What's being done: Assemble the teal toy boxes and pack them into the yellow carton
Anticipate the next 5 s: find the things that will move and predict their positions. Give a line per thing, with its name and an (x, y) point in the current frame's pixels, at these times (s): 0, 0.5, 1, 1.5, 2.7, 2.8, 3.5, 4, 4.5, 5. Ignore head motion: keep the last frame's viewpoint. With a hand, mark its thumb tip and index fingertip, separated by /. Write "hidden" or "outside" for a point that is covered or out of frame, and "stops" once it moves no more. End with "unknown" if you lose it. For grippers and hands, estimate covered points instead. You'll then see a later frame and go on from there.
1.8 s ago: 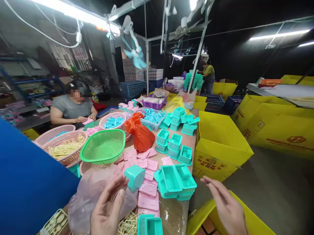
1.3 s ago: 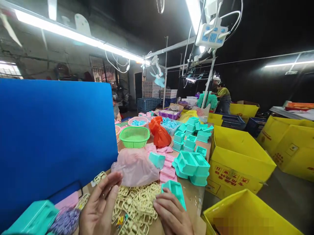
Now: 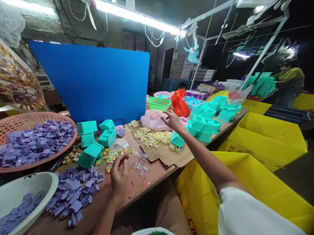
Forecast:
pink plastic bag: (155, 120) (156, 119) (161, 115) (161, 115) (157, 122) (157, 123) (154, 124) (154, 120) stops
left hand: (127, 159)/(127, 156) (137, 135)/(139, 132) (154, 125)/(150, 123) (155, 130)/(153, 126) (150, 118)/(154, 110) (150, 121)/(154, 115) (147, 131)/(146, 116) (146, 126)/(150, 123) (142, 122)/(145, 123) (137, 120)/(139, 118)
right hand: (158, 116)/(160, 113) (158, 106)/(159, 110) (166, 98)/(164, 99) (164, 97)/(163, 98) (158, 115)/(157, 112) (158, 117)/(156, 115) (163, 130)/(158, 123) (157, 123)/(158, 123) (150, 115)/(151, 115) (153, 114)/(152, 112)

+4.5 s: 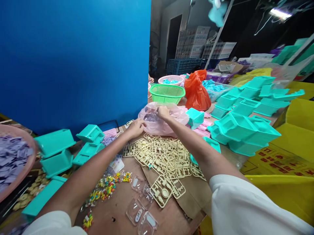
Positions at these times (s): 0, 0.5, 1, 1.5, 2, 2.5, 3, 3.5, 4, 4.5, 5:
teal toy box: (43, 198) (43, 198) (43, 198) (50, 194) outside outside outside outside outside stops
clear plastic window piece: hidden (161, 111) (126, 207) (112, 216) outside outside outside outside outside stops
left hand: (142, 126)/(146, 127) (131, 129)/(134, 124) (98, 210)/(99, 198) (52, 208)/(28, 197) outside outside/(108, 231) outside outside/(109, 234) outside/(110, 233) (108, 234)/(110, 229) outside/(111, 227)
right hand: (153, 113)/(155, 112) (159, 114)/(156, 112) (122, 223)/(131, 203) outside/(112, 214) outside/(125, 217) outside/(121, 232) outside/(119, 232) outside outside outside outside

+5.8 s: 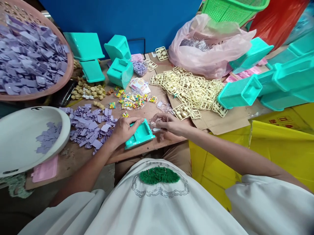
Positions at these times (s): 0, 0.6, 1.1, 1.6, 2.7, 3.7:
clear plastic window piece: (154, 123) (153, 124) (153, 125) hidden (157, 120) (161, 122)
small tan toy figure: hidden hidden hidden hidden (100, 93) (141, 127)
left hand: (142, 119)/(144, 121) (142, 118)/(141, 125) (147, 122)/(144, 123) (139, 119)/(139, 115) (105, 95)/(101, 93) (139, 123)/(143, 127)

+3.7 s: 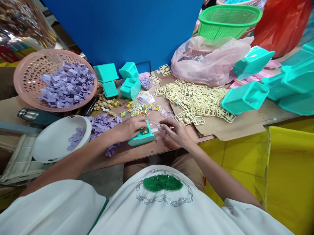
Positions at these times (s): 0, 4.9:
right hand: (161, 125)/(158, 126) (169, 120)/(170, 113)

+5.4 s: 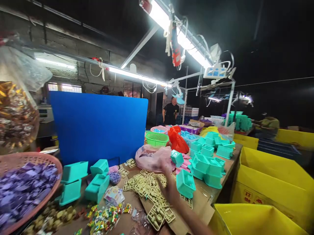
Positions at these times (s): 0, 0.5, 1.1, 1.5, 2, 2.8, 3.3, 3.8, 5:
right hand: (154, 177)/(153, 161) (107, 171)/(105, 170) (126, 209)/(124, 198) (147, 226)/(141, 215) (115, 234)/(107, 230) outside outside outside outside

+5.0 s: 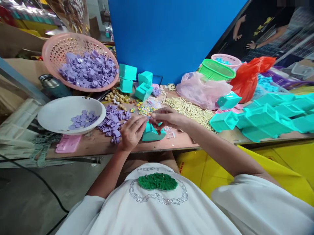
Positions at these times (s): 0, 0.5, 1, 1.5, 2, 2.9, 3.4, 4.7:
small purple plastic piece: (150, 117) (150, 124) (151, 125) hidden hidden hidden (150, 126) hidden
left hand: (146, 122)/(148, 120) (158, 134)/(147, 120) (158, 134)/(148, 121) (159, 133)/(148, 121) (158, 132)/(149, 121) (157, 132)/(149, 121) (156, 133)/(147, 121) (162, 133)/(149, 123)
right hand: (148, 118)/(153, 122) (145, 127)/(156, 127) (152, 126)/(157, 128) (155, 127)/(153, 131) (155, 128)/(154, 132) (153, 128)/(152, 133) (157, 119)/(161, 123) (155, 127)/(159, 131)

